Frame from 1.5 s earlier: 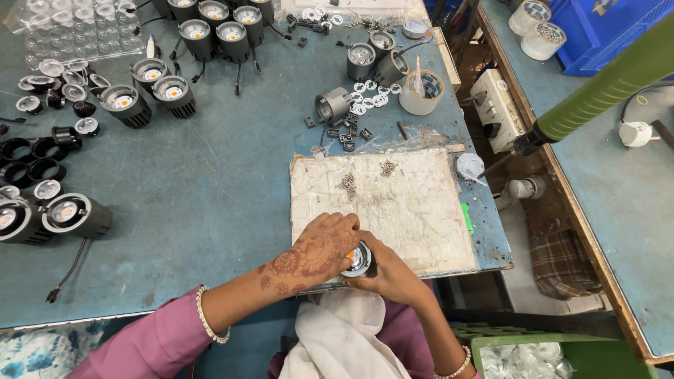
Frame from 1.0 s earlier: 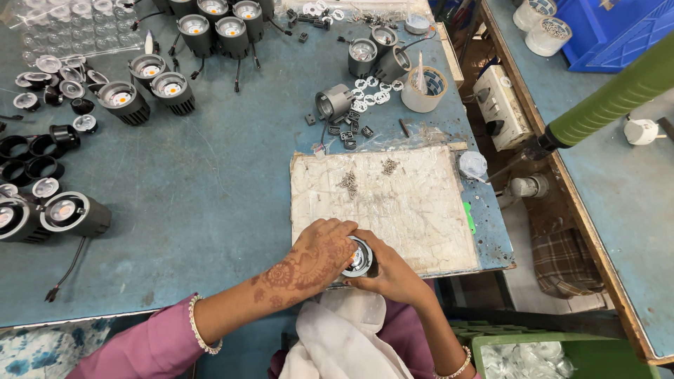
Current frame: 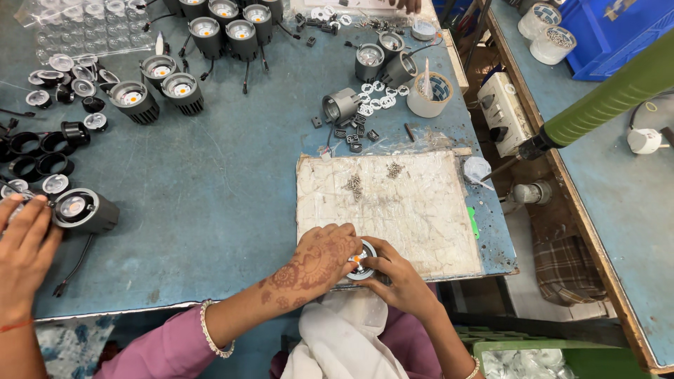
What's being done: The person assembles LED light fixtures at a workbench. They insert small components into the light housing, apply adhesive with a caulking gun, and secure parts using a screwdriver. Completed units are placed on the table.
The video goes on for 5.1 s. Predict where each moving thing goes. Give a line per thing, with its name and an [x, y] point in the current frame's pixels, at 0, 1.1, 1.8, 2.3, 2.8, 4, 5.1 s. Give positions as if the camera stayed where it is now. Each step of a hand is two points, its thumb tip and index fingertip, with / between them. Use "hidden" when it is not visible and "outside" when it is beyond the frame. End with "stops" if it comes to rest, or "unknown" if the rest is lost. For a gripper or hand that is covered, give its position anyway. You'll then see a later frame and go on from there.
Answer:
green electric screwdriver: [602, 101] [602, 101] [602, 101] [602, 101] [602, 101] [602, 101] outside
right hand: [360, 286]/[360, 263] [352, 284]/[365, 241] [357, 282]/[356, 232] [356, 280]/[356, 230] [398, 199]/[392, 193] [463, 185]/[461, 181] [484, 199]/[500, 197]

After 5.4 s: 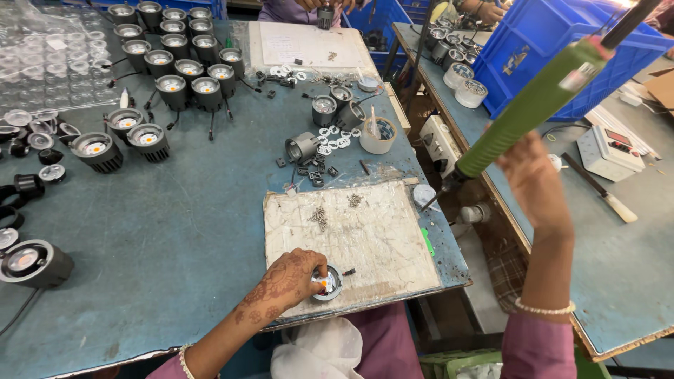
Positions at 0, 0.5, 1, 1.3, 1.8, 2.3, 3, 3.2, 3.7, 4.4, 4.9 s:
grey LED light housing with cable: [326, 283] [329, 282] [331, 284] [332, 283] [331, 284] [331, 281] [328, 278] [334, 275] stops
green electric screwdriver: [523, 116] [477, 128] [373, 185] [368, 189] [348, 198] [398, 167] [414, 128] [405, 123] [393, 120] [449, 109] [448, 114]
left hand: [321, 290]/[320, 279] [325, 287]/[322, 276] [328, 292]/[327, 276] [330, 291]/[328, 276] [330, 289]/[329, 276] [328, 286]/[329, 274] [339, 304]/[326, 253] [350, 298]/[327, 255] [365, 297]/[338, 249] [340, 245]/[338, 222] [330, 251]/[328, 248]
right hand: [520, 158]/[507, 124] [531, 128]/[454, 153] [462, 205]/[377, 204] [466, 209]/[381, 214] [454, 220]/[375, 221] [477, 193]/[392, 184] [445, 143]/[399, 132] [435, 135]/[390, 125] [421, 129]/[381, 123] [498, 130]/[414, 138] [518, 136]/[411, 151]

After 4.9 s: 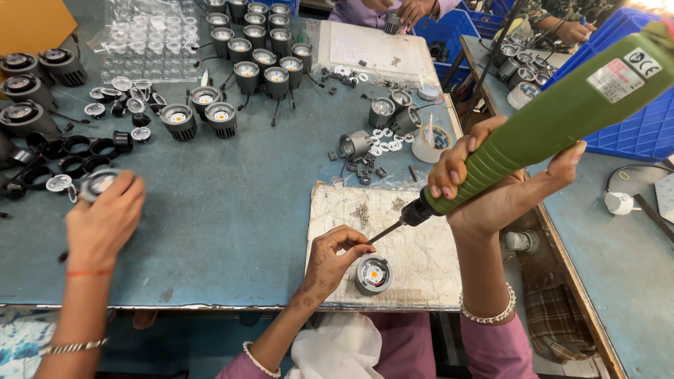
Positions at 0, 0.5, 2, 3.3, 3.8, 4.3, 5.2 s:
grey LED light housing with cable: [373, 275] [372, 277] [376, 292] [378, 289] [375, 284] stops
green electric screwdriver: [537, 126] [528, 146] [550, 226] [523, 277] [516, 231] [486, 212] [481, 198]
left hand: [369, 249]/[367, 246] [379, 270]/[370, 259] [369, 317]/[377, 292] [370, 312]/[377, 292] [368, 310]/[377, 286] stops
right hand: [599, 161]/[475, 162] [587, 181]/[472, 178] [617, 270]/[498, 242] [548, 328]/[455, 262] [555, 273]/[456, 240] [524, 247]/[437, 221] [514, 223]/[423, 223]

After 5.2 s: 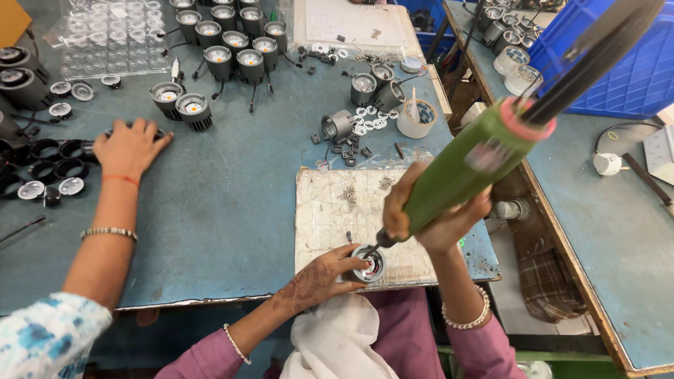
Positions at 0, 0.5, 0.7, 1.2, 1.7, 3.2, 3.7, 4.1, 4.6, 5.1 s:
grey LED light housing with cable: [365, 264] [353, 250] [354, 256] [360, 254] stops
green electric screwdriver: [461, 172] [603, 98] stops
left hand: [363, 290]/[367, 267] [353, 250]/[362, 243] [354, 241]/[348, 240] [368, 284]/[353, 231] [371, 274]/[368, 238] [372, 276]/[368, 243] [372, 278]/[369, 243] [364, 265]/[367, 249] [364, 266]/[367, 253] [365, 267]/[367, 256]
right hand: [499, 193]/[409, 201] [389, 261]/[411, 203] [352, 276]/[362, 232] [362, 262]/[372, 232] [373, 246]/[379, 248] [365, 171]/[362, 152] [370, 264]/[373, 257] [379, 266]/[374, 257] [351, 215]/[360, 207] [360, 213]/[362, 208]

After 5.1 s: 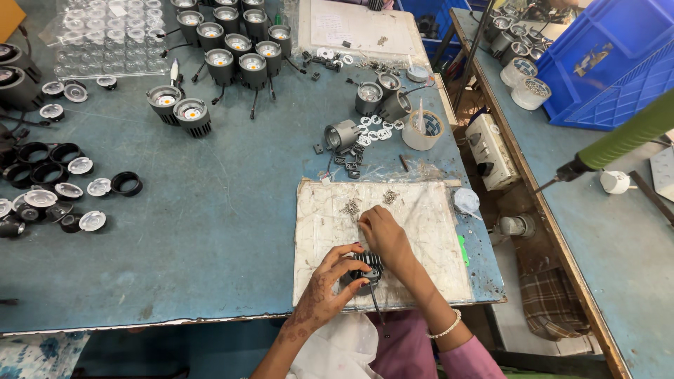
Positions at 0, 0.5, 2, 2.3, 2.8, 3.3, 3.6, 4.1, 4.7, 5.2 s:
green electric screwdriver: [630, 135] [630, 135] [630, 135] [630, 135] [630, 135] [630, 135] [630, 135] [630, 135] [630, 135] [562, 111]
right hand: [361, 225]/[364, 219] [383, 253]/[377, 248] [366, 218]/[367, 215] [365, 240]/[358, 230] [356, 225]/[360, 219] [369, 231]/[370, 225] [379, 280]/[379, 269] [378, 286]/[376, 277] [390, 278]/[383, 264] [515, 113]/[514, 122]

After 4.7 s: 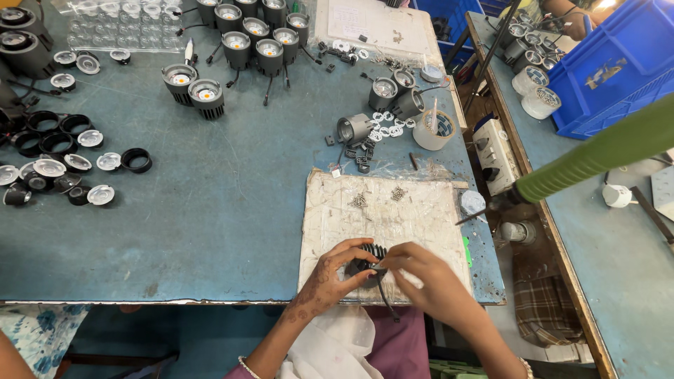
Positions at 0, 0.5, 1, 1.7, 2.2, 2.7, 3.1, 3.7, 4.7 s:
green electric screwdriver: [595, 156] [594, 114] [516, 147] [515, 144] [506, 138] [493, 146] [534, 144] [511, 144] [505, 157]
right hand: [394, 273]/[388, 258] [534, 117]/[531, 126] [437, 181]/[441, 188] [441, 179]/[445, 189] [435, 179]/[442, 181] [422, 201]/[428, 195] [442, 187]/[448, 183] [424, 187]/[433, 185] [415, 186]/[417, 195]

